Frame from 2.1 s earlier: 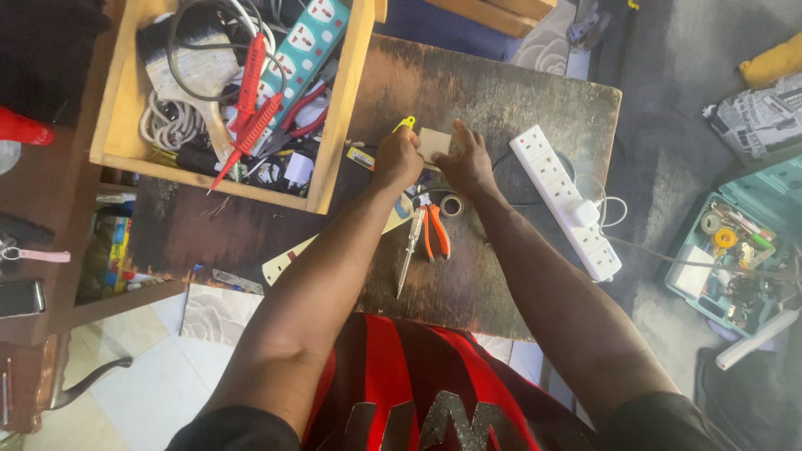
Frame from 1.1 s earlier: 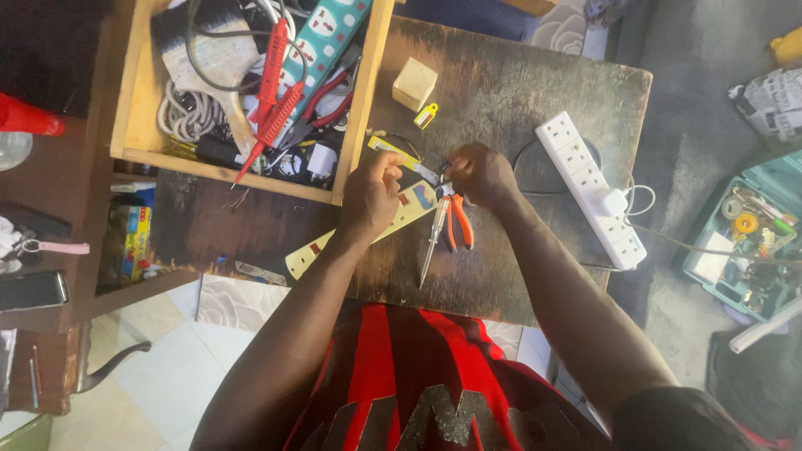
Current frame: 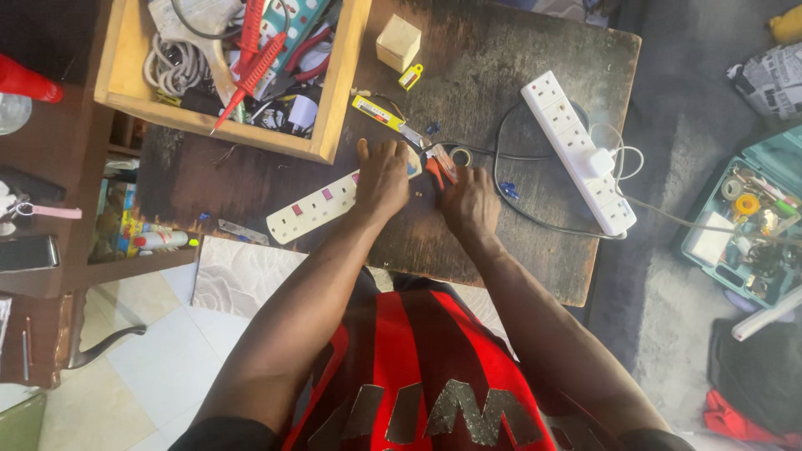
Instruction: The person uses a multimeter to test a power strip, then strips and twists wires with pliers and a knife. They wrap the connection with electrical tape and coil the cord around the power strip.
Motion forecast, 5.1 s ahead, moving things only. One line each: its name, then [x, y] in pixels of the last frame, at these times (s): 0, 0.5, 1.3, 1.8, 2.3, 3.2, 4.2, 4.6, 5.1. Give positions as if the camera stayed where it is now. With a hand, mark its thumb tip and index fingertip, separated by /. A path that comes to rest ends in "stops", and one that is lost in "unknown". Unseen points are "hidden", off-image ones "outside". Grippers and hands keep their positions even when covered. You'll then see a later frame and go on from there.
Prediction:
yellow blade case: [378, 114] [378, 114] [378, 114] [387, 114] [377, 150] [383, 153] [347, 172] [338, 175] [314, 221]
orange-handled cutting pliers: [437, 167] [449, 183] [458, 99] [465, 99] stops
clear tester screwdriver: [445, 180] [454, 175] [468, 99] [451, 132] [445, 118] hidden [467, 132] stops
left hand: [398, 172]/[401, 151] [405, 192]/[406, 154] [410, 225]/[423, 191] [381, 126]/[385, 110] [388, 152]/[390, 143] [399, 165]/[408, 128] [381, 172]/[375, 137] [368, 168]/[360, 140] [251, 218]/[233, 234]
right hand: [451, 184]/[457, 168] [445, 206]/[471, 177] [455, 129]/[478, 101] [460, 146]/[455, 131] [443, 139]/[447, 117] [438, 144]/[424, 113] [403, 134]/[394, 118] [390, 143]/[392, 121] [371, 171]/[367, 164]

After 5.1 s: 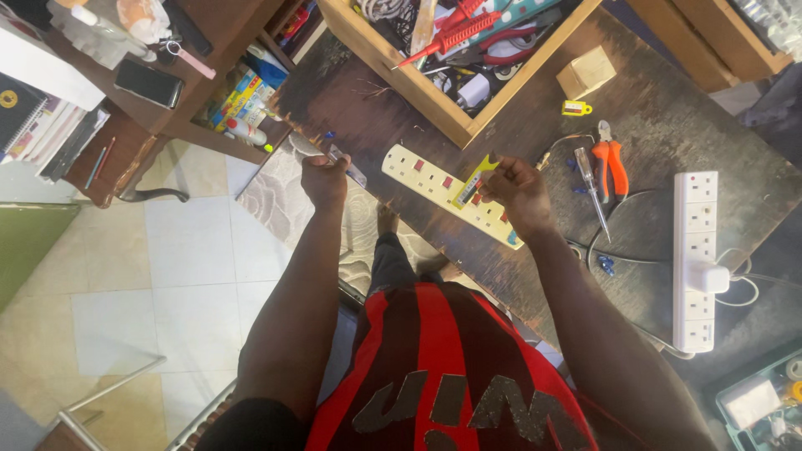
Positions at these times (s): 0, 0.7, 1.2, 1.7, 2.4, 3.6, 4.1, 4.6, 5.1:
small yellow cap: [576, 109] [576, 109] [576, 109] [576, 109] [576, 109] [553, 141] [530, 163] [519, 158] [521, 146]
yellow blade case: [474, 183] [492, 186] [520, 203] [525, 210] [531, 211] [564, 243] [538, 207] [538, 194] [533, 186]
loose metal knife blade: [348, 167] [366, 108] [521, 148] [540, 155] [557, 170] hidden hidden hidden hidden
left hand: [348, 157]/[324, 161] [362, 107]/[355, 112] [508, 147]/[498, 141] [525, 154]/[518, 147] [542, 179]/[548, 152] [545, 136]/[553, 126] [528, 154]/[527, 146] [528, 152]/[520, 152] [533, 143]/[526, 138]
right hand: [487, 176]/[485, 169] [505, 181]/[505, 177] [528, 192]/[521, 180] [532, 199]/[527, 192] [537, 200]/[530, 193] [576, 227]/[572, 218] [542, 202]/[546, 183] [535, 198]/[545, 170] [536, 185]/[539, 163]

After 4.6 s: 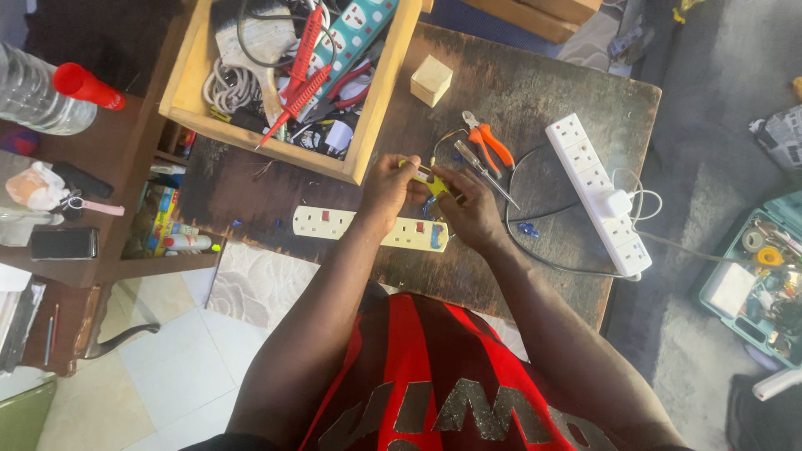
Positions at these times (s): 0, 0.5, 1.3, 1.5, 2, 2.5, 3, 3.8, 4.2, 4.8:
small yellow cap: [411, 168] [404, 159] [405, 159] [408, 157] [407, 160] [419, 162] [411, 151] [415, 160] stops
yellow blade case: [441, 192] [434, 187] [437, 186] [436, 183] [432, 181] [442, 183] [421, 179] [411, 182] stops
white power strip with charger: [599, 194] [599, 194] [599, 194] [599, 194] [599, 194] [599, 194] [599, 194] [591, 195] [589, 194] [636, 182]
left hand: [417, 158]/[413, 160] [413, 152]/[407, 149] [416, 153]/[416, 152] [418, 149]/[417, 146] [419, 154]/[419, 152] [432, 163]/[434, 156] [417, 172]/[408, 121] [462, 200]/[466, 190] [511, 240]/[525, 223] [499, 242]/[503, 230]
right hand: [442, 196]/[437, 168] [435, 184]/[430, 164] [439, 184]/[433, 172] [439, 181]/[433, 169] [436, 186]/[432, 173] [454, 169]/[449, 157] [462, 179]/[471, 165] [579, 233]/[618, 213] [569, 225]/[613, 194] [609, 214]/[665, 192]

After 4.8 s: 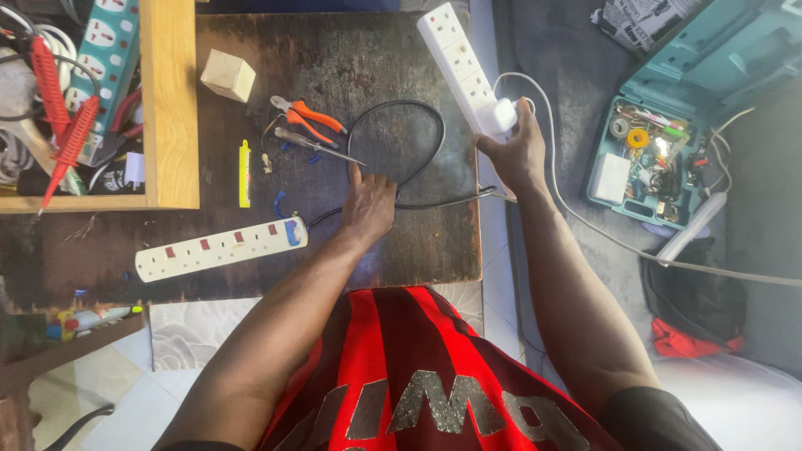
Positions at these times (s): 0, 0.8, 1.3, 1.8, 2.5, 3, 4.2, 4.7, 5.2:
cream power strip with black cord: [222, 249] [236, 245] [226, 240] [225, 234] [225, 234] [231, 238] [185, 252] stops
white power strip with charger: [474, 100] [507, 111] [474, 98] [411, 86] [407, 97] stops
left hand: [386, 202]/[387, 188] [355, 162]/[359, 153] [352, 187]/[362, 192] [352, 203]/[362, 205] [359, 207]/[370, 208] [337, 180]/[352, 177] [390, 217]/[382, 239] [321, 199]/[332, 152] [421, 254]/[425, 196]
right hand: [475, 140]/[525, 98] [494, 145]/[532, 120] [462, 129]/[502, 105] [407, 122]/[444, 81] [524, 179]/[529, 185] [664, 135]/[651, 129] [599, 128]/[591, 140] [433, 239]/[417, 229] [424, 276]/[394, 231]

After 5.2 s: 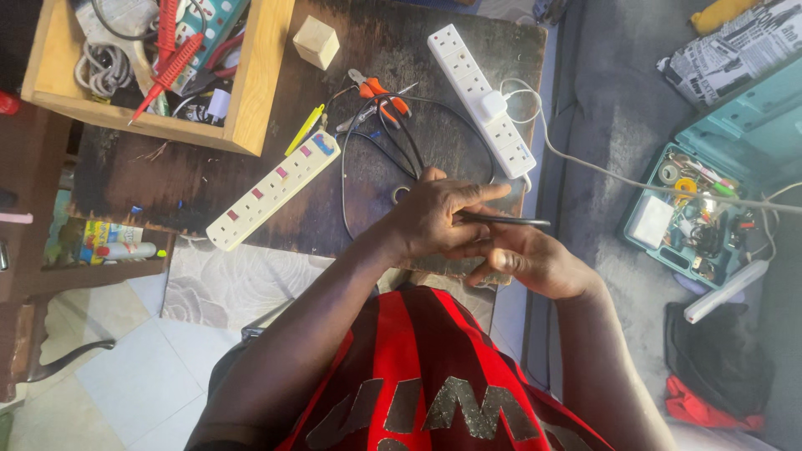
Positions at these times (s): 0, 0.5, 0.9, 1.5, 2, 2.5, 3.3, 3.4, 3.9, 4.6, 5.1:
cream power strip with black cord: [273, 190] [273, 190] [273, 190] [273, 190] [273, 190] [273, 190] [273, 190] [273, 190] [273, 190] [332, 189] [328, 194]
roll of black electrical tape: [401, 195] [401, 195] [401, 195] [401, 195] [401, 195] [401, 195] [401, 195] [401, 195] [443, 168] [391, 107] [391, 107]
left hand: [488, 241]/[502, 187] [413, 159]/[429, 140] [278, 83]/[300, 79] [418, 222]/[435, 217] [355, 187]/[370, 180] [332, 169]/[345, 165] [334, 167]/[349, 161] [341, 167]/[357, 158] [345, 156]/[356, 154] [318, 172]/[328, 170] [310, 158]/[321, 151]
right hand: [496, 257]/[463, 215] [509, 208]/[525, 189] [558, 192]/[556, 196] [450, 67]/[430, 65] [489, 193]/[496, 169] [493, 195]/[496, 179] [509, 176]/[508, 164] [502, 163]/[502, 152] [405, 198]/[397, 188] [341, 172]/[398, 160] [345, 188]/[377, 174]

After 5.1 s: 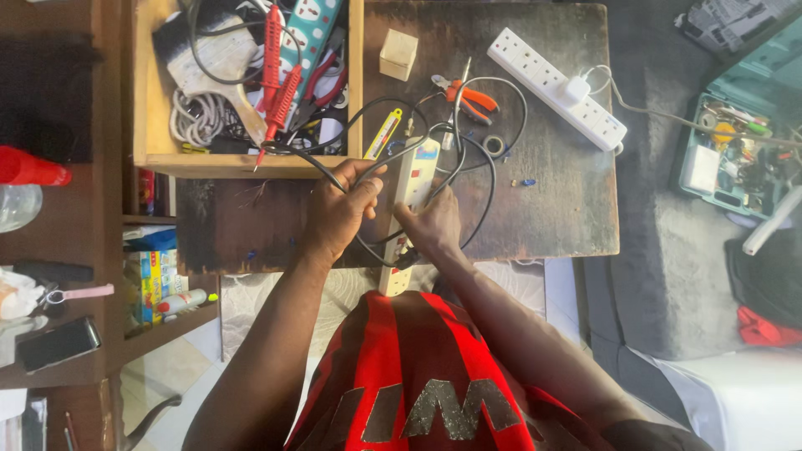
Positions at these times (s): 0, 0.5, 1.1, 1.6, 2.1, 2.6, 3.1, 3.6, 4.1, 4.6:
cream power strip with black cord: [409, 214] [423, 187] [474, 138] [537, 108] [505, 113] [475, 101] [451, 97] [486, 78] [447, 83] [410, 90]
left hand: [378, 183]/[384, 174] [390, 157]/[395, 151] [422, 196]/[425, 193] [440, 203]/[444, 193] [431, 178]/[411, 225] [458, 87]/[418, 36] [437, 88]/[434, 34] [452, 70]/[454, 15] [406, 55]/outside [370, 47]/outside
right hand: [401, 206]/[425, 188] [402, 184]/[421, 153] [464, 140]/[479, 105] [514, 112]/[530, 69] [477, 129]/[497, 78] [447, 134]/[469, 78] [522, 110]/[519, 104] [483, 103]/[496, 69] [519, 105]/[511, 98] [506, 132]/[510, 120]

